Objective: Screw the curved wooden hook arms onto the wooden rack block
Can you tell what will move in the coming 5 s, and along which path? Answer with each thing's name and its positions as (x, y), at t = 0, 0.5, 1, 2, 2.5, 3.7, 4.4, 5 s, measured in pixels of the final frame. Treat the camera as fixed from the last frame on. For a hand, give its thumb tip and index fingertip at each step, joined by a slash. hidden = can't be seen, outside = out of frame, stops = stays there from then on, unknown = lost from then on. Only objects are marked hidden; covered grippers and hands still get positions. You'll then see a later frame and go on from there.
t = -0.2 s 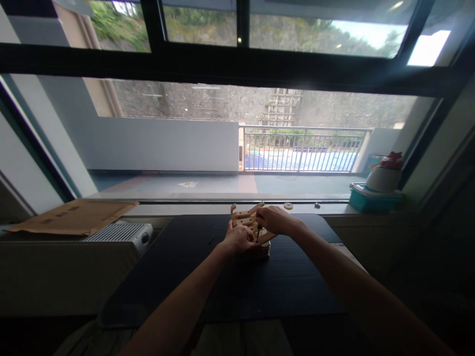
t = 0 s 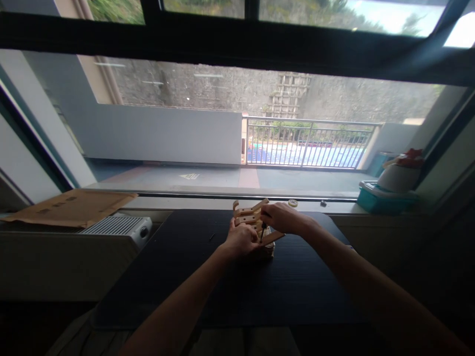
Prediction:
right hand: (261, 216)/(264, 220) (264, 217)/(267, 223) (260, 218)/(264, 222) (259, 218)/(260, 223) (259, 226)/(262, 227) (265, 223)/(266, 224) stops

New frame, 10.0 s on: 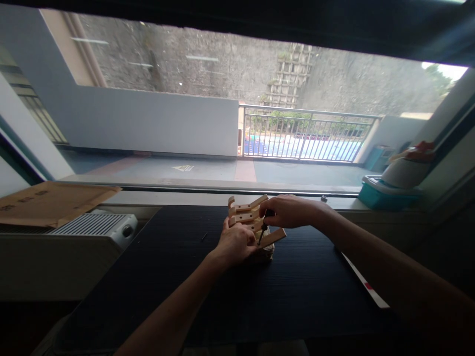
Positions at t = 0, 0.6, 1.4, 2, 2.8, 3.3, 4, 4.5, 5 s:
right hand: (265, 224)/(265, 225) (265, 224)/(263, 225) (266, 222)/(267, 225) (264, 221)/(266, 224) (267, 216)/(273, 221) (264, 218)/(268, 222) (259, 215)/(265, 220) (260, 222)/(264, 226) (260, 215)/(265, 219)

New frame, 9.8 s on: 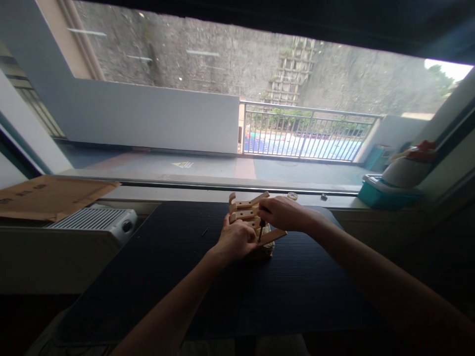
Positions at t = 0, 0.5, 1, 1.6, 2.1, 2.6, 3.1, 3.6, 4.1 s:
left hand: (259, 241)/(255, 248) (260, 242)/(255, 248) (261, 243)/(254, 248) (261, 243)/(254, 248) (262, 242)/(256, 246) (262, 242)/(257, 242) (262, 243)/(254, 244) (263, 245)/(255, 243) (263, 243)/(262, 241)
right hand: (259, 212)/(265, 217) (259, 213)/(262, 217) (264, 217)/(264, 222) (259, 212)/(258, 214) (258, 213)/(259, 212) (260, 213)/(259, 211) (261, 214)/(258, 212) (261, 212)/(260, 215) (271, 207)/(272, 216)

